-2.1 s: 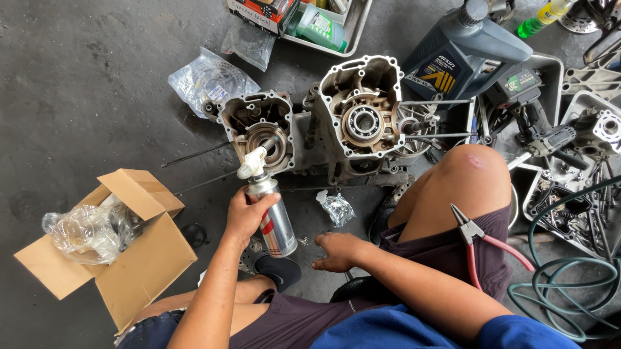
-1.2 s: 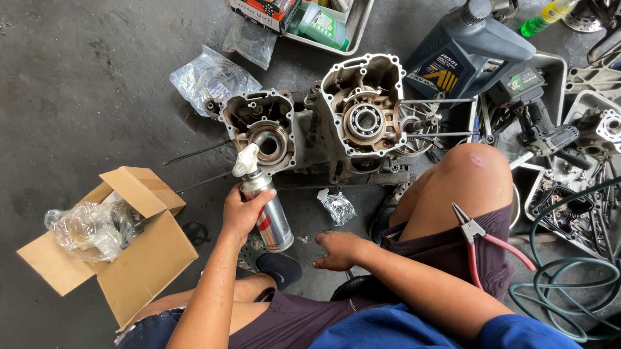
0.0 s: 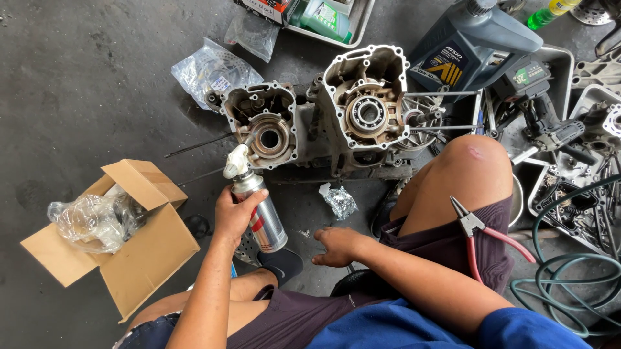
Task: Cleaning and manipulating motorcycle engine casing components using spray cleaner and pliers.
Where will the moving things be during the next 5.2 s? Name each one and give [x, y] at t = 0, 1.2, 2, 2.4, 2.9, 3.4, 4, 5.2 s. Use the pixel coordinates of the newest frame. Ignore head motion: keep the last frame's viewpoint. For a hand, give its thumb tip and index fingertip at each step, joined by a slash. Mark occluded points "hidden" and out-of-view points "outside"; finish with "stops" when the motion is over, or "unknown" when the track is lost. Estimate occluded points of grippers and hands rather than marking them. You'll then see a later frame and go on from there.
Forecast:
silver gas can with white torch nozzle: [256, 204] [253, 218] [254, 223] [256, 223] [259, 221] [263, 218] [265, 212] [266, 195]
left hand: [271, 191]/[248, 186] [270, 208]/[248, 203] [269, 214]/[250, 205] [271, 215]/[252, 205] [275, 213]/[257, 202] [279, 210]/[260, 198] [281, 204]/[262, 192] [283, 188]/[262, 178]

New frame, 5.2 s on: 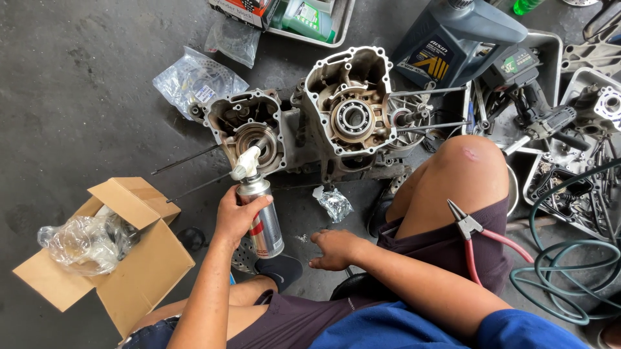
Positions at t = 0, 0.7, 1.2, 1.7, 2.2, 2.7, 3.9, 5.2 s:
silver gas can with white torch nozzle: [258, 207] [253, 201] [254, 200] [250, 203] [247, 205] [245, 207] [259, 240] [195, 209]
red-handled circlip pliers: [475, 237] [475, 237] [475, 237] [475, 237] [475, 237] [475, 237] [475, 237] [468, 222]
left hand: [274, 198]/[254, 189] [272, 192]/[250, 186] [263, 191]/[253, 187] [259, 194]/[250, 189] [263, 195]/[244, 189] [261, 198]/[240, 192] [256, 207]/[234, 200] [215, 197]/[175, 211]
right hand: [309, 262]/[314, 240] [309, 262]/[314, 240] [309, 263]/[314, 238] [309, 265]/[315, 240] [308, 263]/[314, 241] [303, 253]/[306, 234] [233, 213]/[226, 201] [449, 271]/[477, 228]

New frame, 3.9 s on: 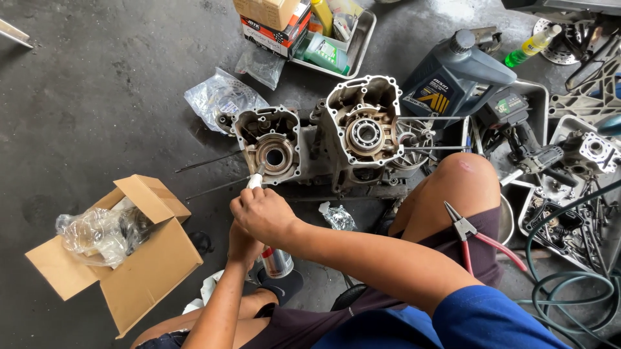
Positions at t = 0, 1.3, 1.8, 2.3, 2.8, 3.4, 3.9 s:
silver gas can with white torch nozzle: [270, 242] [217, 204] [214, 227] [214, 224] [216, 227] [216, 229] [222, 232]
red-handled circlip pliers: [472, 238] [466, 234] [445, 157] [381, 125] [373, 123] [371, 123] [454, 174]
left hand: [271, 210]/[250, 203] [237, 194]/[198, 204] [229, 213]/[203, 236] [231, 210]/[204, 230] [230, 214]/[204, 236] [230, 217]/[204, 237] [235, 221]/[213, 239]
right hand: [248, 214]/[243, 202] [450, 281]/[476, 240] [469, 200]/[465, 130] [407, 139]/[389, 117] [405, 130]/[394, 120] [403, 131]/[390, 118] [456, 210]/[497, 182]

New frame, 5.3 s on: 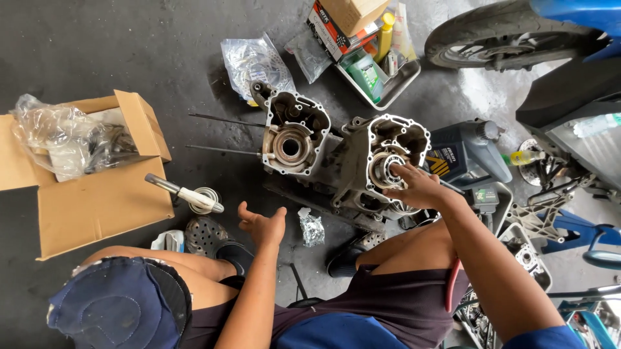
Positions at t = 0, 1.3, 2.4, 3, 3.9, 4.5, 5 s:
steel ball bearing: [392, 170] [292, 147] stops
left hand: [285, 212]/[245, 205] [311, 240]/[305, 215] [307, 244]/[302, 211] [302, 244]/[297, 216] [298, 237]/[309, 197] [289, 230]/[313, 192] [284, 232]/[288, 209]
right hand: [383, 191]/[392, 168] [281, 158]/[290, 150] [282, 161]/[290, 148] [288, 161]/[289, 149] [300, 157]/[290, 146] [294, 155]/[291, 150] [312, 156]/[313, 148]

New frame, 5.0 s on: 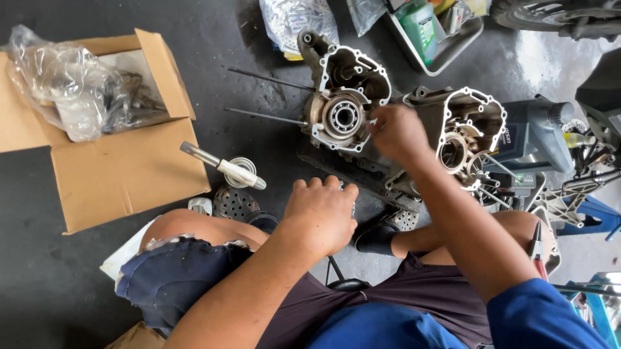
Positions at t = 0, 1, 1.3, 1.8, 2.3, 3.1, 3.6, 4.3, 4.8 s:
red-handled circlip pliers: [538, 254] [538, 254] [538, 254] [538, 254] [538, 254] [538, 254] [551, 277] [393, 188] [354, 143]
left hand: [351, 221]/[351, 192] [344, 212]/[344, 181] [342, 213]/[342, 182] [318, 169]/[304, 159] [288, 125]/[282, 132] [278, 118]/[291, 126] [263, 123]/[267, 125] [284, 120]/[284, 127] [275, 117]/[279, 128]
right hand: [367, 127]/[368, 117] [358, 122]/[369, 121] [354, 123]/[369, 120] [350, 128]/[337, 121] [352, 131]/[341, 118] [350, 119]/[344, 117] [511, 299]/[573, 279] [374, 220]/[402, 196] [336, 169]/[366, 158]

